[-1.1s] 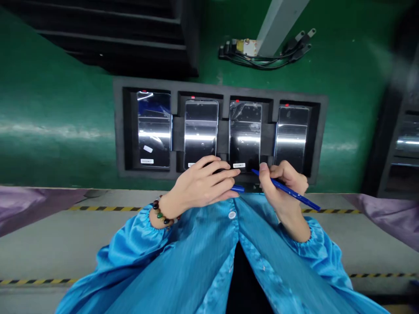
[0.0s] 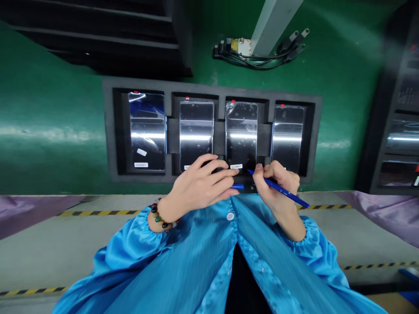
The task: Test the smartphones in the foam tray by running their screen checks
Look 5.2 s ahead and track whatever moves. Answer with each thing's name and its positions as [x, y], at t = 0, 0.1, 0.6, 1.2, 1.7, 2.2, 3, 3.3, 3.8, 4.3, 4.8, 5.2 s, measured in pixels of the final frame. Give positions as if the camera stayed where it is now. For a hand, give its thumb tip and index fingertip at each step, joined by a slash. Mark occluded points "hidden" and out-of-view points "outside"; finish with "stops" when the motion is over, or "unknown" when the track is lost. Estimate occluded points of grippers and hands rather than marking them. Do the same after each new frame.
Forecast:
blue pen: [279, 188] [283, 187] [298, 185] [280, 181] [281, 180] [249, 187] [250, 185] [248, 185] [273, 178] [272, 177] [254, 60] [250, 72]
blue pen cap: [238, 186] [237, 186] [130, 139] [172, 142] [172, 141] [194, 153] [198, 154] [198, 153] [212, 175] [235, 178] hidden hidden
black foam tray: [216, 135] [216, 135] [216, 135] [216, 135] [216, 135] [216, 135] [216, 135] [216, 135] [216, 135] [216, 135] [263, 134] [264, 133]
smartphone with two white stickers: [147, 132] [147, 132] [147, 132] [147, 132] [147, 132] [147, 132] [147, 132] [147, 132] [147, 132] [147, 132] [147, 132] [206, 140]
smartphone: [287, 138] [287, 138] [287, 138] [287, 138] [287, 138] [287, 138] [287, 138] [287, 138] [287, 138] [287, 138] [331, 117] [328, 120]
left hand: [240, 193]/[232, 183] [235, 191]/[228, 183] [128, 147]/[145, 151] [168, 148]/[180, 156] [168, 147]/[179, 156] [186, 156]/[203, 166] [189, 157]/[203, 167] [189, 157]/[203, 167] [216, 181]/[217, 170] [238, 184]/[235, 182] [245, 62]/[230, 69] [233, 141]/[217, 109]
right hand: [258, 165]/[270, 185] [260, 166]/[272, 185] [267, 161]/[281, 172] [256, 162]/[270, 179] [259, 161]/[273, 178] [224, 174]/[239, 182] [227, 168]/[243, 185] [227, 169]/[243, 185] [246, 163]/[268, 181] [239, 170]/[266, 185] [344, 103]/[356, 99] [302, 128]/[341, 104]

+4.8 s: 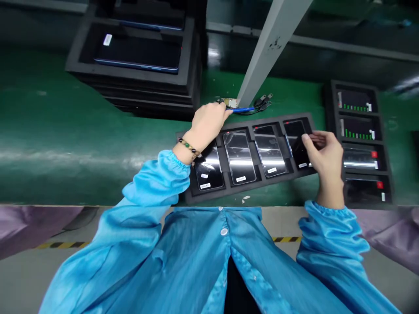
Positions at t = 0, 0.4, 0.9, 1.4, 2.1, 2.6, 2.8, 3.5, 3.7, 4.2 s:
black foam tray: [252, 157] [250, 155] [238, 164] stops
smartphone with two white stickers: [208, 167] [207, 159] [186, 157] [181, 173] [181, 173] [181, 173] [181, 173] [183, 170] [183, 169] [182, 164]
smartphone: [239, 158] [239, 158] [239, 158] [222, 161] [224, 170] stops
smartphone: [270, 152] [270, 152] [270, 152] [270, 152] [252, 159] [253, 166] stops
smartphone: [298, 144] [297, 146] [290, 164] [290, 170] [290, 174] [290, 174] [290, 174] [290, 172] [290, 172] [289, 167]
left hand: [232, 111]/[223, 114] [226, 160]/[214, 139] [194, 163]/[195, 148] [222, 169]/[217, 151] [232, 175]/[234, 155] [233, 171]/[232, 153] [235, 172]/[234, 153] [195, 167]/[194, 152] [195, 168]/[194, 154] [168, 189]/[175, 186]
right hand: [302, 135]/[311, 132] [279, 152]/[302, 135] [281, 163]/[292, 151] [277, 168]/[287, 153] [244, 167]/[257, 149] [248, 174]/[258, 156] [247, 174]/[258, 158] [279, 174]/[291, 162] [280, 172]/[290, 161] [315, 187]/[298, 181]

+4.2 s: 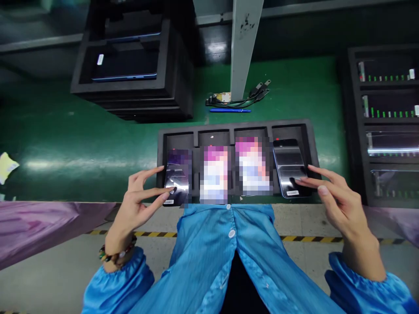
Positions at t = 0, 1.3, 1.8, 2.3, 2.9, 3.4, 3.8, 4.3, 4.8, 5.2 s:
black foam tray: [236, 161] [233, 158] [230, 153] stops
left hand: [164, 188]/[172, 185] [163, 156]/[166, 141] [173, 160]/[182, 153] [175, 162]/[184, 154] [162, 172]/[173, 167] [191, 183]/[198, 167] [204, 188]/[213, 175] [203, 188]/[210, 177] [202, 188]/[210, 176] [180, 177]/[186, 166]
right hand: [320, 184]/[301, 177] [325, 156]/[313, 138] [321, 169]/[303, 152] [321, 179]/[299, 164] [268, 173]/[257, 158] [261, 189]/[250, 174] [265, 181]/[256, 163] [268, 189]/[258, 174] [301, 161]/[289, 150] [268, 169]/[253, 157]

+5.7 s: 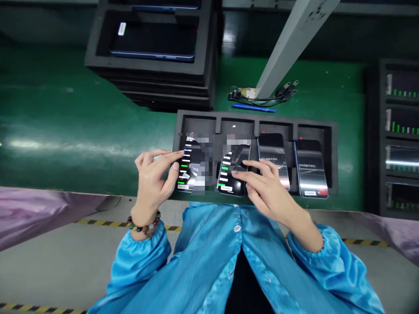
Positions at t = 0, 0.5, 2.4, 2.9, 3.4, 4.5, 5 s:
short black USB cables: [263, 97] [263, 97] hidden [386, 105] [404, 252] [300, 157] [301, 156]
left hand: [176, 164]/[183, 154] [175, 163]/[184, 154] [168, 158]/[176, 147] [230, 178]/[247, 168] [371, 230]/[360, 244] [324, 149]/[317, 144] [325, 146]/[313, 147]
right hand: [250, 184]/[232, 175] [252, 170]/[237, 156] unknown

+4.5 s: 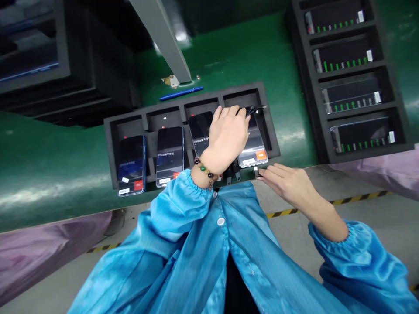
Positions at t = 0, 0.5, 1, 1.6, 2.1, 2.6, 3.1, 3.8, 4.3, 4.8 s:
smartphone: [203, 135] [203, 135] [203, 135] [203, 135] [212, 146] [212, 145] [213, 144] [207, 143] stops
short black USB cables: [242, 131] [244, 130] [258, 124] [216, 192] [196, 128] [199, 124] [201, 123] [184, 212] [168, 202] [171, 194]
left hand: [248, 115]/[249, 112] [247, 111]/[246, 117] [261, 127]/[259, 138] [216, 191]/[233, 188] [201, 120]/[204, 112] [200, 116]/[207, 116] [201, 116]/[207, 118] [193, 235]/[200, 243] [165, 137]/[169, 127] [171, 135]/[175, 131]
right hand: [259, 177]/[257, 175] [260, 173]/[257, 173] [271, 171]/[269, 163] [255, 172]/[245, 179] [218, 184]/[216, 181] [221, 182]/[218, 177] [222, 177]/[219, 175] [186, 223]/[186, 218] [177, 205]/[174, 203] [176, 198]/[176, 197]

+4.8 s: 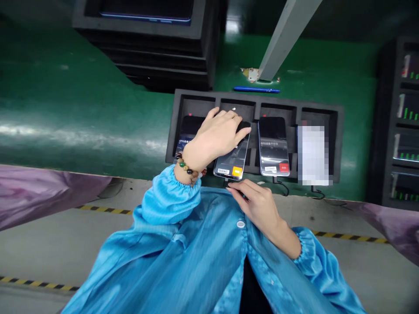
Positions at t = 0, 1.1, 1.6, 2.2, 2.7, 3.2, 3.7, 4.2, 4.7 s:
black foam tray: [255, 135] [255, 135] [243, 134] [230, 133] [230, 130] [238, 129] stops
smartphone: [232, 151] [208, 142] stops
short black USB cables: [228, 184] [208, 182] [208, 182] [208, 182] [208, 182] [208, 182] [208, 182] [208, 182] hidden
short black USB cable: [317, 193] [317, 193] [317, 193] [317, 193] [317, 193] [317, 193] [317, 193] [317, 193] [288, 184]
left hand: [249, 128]/[243, 123] [183, 125]/[183, 104] unknown
right hand: [231, 190]/[227, 188] [355, 180]/[363, 162] unknown

